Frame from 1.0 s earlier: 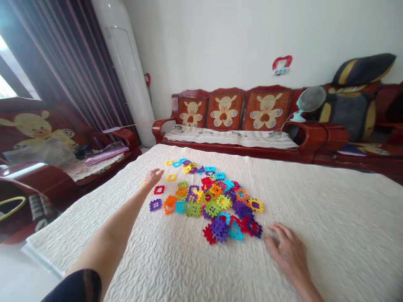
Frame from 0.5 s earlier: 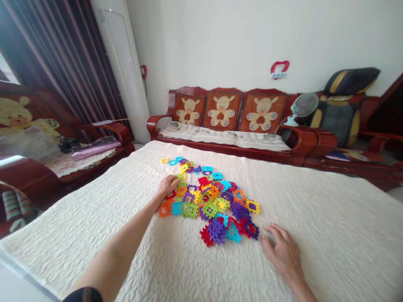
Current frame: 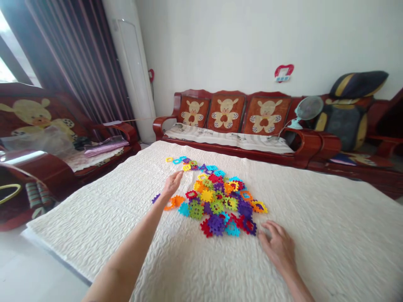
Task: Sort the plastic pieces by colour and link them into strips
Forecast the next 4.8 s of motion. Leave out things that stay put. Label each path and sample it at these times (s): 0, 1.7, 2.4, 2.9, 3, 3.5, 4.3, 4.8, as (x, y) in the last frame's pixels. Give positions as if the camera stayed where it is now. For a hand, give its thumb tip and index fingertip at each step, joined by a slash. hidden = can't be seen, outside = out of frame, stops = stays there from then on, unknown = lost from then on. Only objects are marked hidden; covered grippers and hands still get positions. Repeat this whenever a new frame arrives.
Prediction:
pile of colourful plastic pieces: (217, 200) (222, 203) (219, 206) (220, 210) (220, 209) (220, 206) (222, 209) (223, 209)
left hand: (181, 174)/(183, 174) (192, 158)/(188, 157) (215, 165)/(215, 166) (225, 166)/(220, 164) unknown
right hand: (263, 231)/(262, 226) (263, 210)/(267, 208) (260, 210)/(263, 207) (260, 211)/(263, 206) (260, 211)/(263, 206) (260, 211)/(263, 206) (245, 210)/(248, 202) (250, 207)/(252, 200)

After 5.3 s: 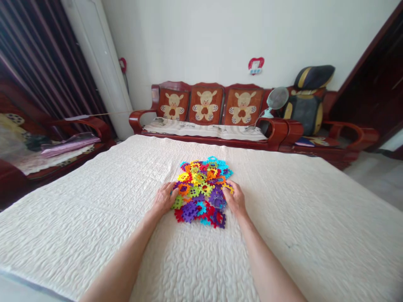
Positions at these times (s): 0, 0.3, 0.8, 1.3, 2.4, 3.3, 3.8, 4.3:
left hand: (177, 189)/(178, 184) (180, 188)/(180, 183) (180, 188)/(181, 183) (181, 186)/(182, 180) (182, 190)/(181, 183) (186, 188)/(185, 182) (197, 195)/(195, 181) (210, 205)/(209, 186)
right hand: (225, 187)/(226, 181) (223, 189)/(224, 181) (223, 190)/(224, 182) (223, 188)/(224, 180) (222, 188)/(223, 180) (222, 188)/(224, 181) (231, 184)/(231, 179) (235, 181)/(234, 178)

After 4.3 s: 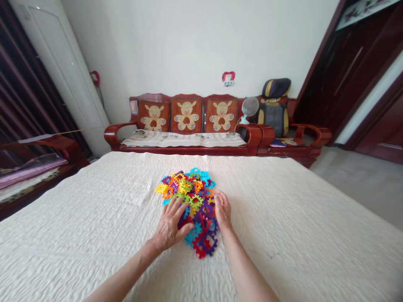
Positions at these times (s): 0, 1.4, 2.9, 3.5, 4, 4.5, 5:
purple plastic piece: hidden hidden (205, 162) (218, 175) (223, 174) stops
purple plastic piece: hidden hidden hidden hidden (209, 180) (209, 172) (228, 177)
left hand: (192, 225)/(190, 203) (169, 185)/(171, 183) stops
right hand: (216, 195)/(216, 191) (207, 203)/(206, 197) (216, 167)/(216, 166) (221, 180)/(220, 175) (208, 185)/(205, 176) (211, 173)/(212, 167) (226, 181)/(226, 172)

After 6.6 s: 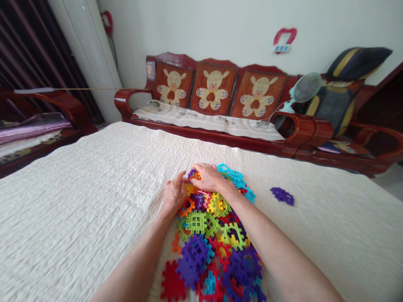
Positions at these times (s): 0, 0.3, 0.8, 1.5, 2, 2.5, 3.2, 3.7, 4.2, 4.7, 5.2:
purple plastic piece: hidden hidden hidden hidden hidden hidden (226, 177) (275, 189) (280, 190) stops
left hand: (182, 182)/(187, 172) (182, 183)/(187, 174) (183, 183)/(188, 176) (191, 181)/(193, 178) stops
right hand: (194, 179)/(192, 170) (199, 182)/(194, 172) (232, 218)/(223, 192) (239, 194)/(233, 187) (229, 193)/(224, 190) (251, 183)/(246, 185) (228, 179)/(220, 180) (275, 181)/(271, 180) (230, 185)/(228, 193) (224, 190)/(220, 180) (224, 193)/(218, 180)

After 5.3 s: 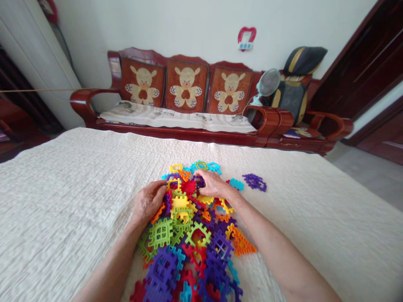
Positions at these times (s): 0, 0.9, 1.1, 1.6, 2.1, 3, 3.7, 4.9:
purple plastic piece: (199, 181) (242, 170) (240, 171) stops
purple plastic piece: hidden hidden hidden hidden (215, 217) (251, 191) stops
purple plastic piece: hidden hidden hidden hidden hidden hidden (198, 220) (255, 186)
right hand: (201, 190)/(194, 178) (244, 173)/(247, 159) (238, 171)/(237, 163) (221, 201)/(212, 185) (210, 229)/(203, 210) (209, 206)/(203, 196) (192, 230)/(188, 206) (255, 178)/(251, 174)

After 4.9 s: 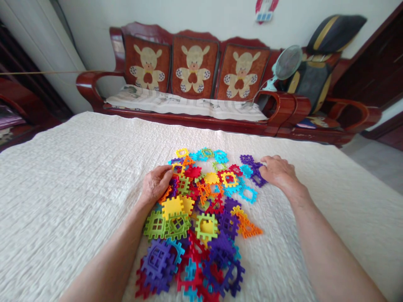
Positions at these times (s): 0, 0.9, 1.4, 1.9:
purple plastic piece: (263, 174) (271, 179) stops
purple plastic piece: (201, 207) (203, 205) (207, 204) (213, 188)
right hand: (263, 166)/(259, 162) (202, 211)/(208, 201) (209, 200)/(210, 201) (215, 181)/(214, 182)

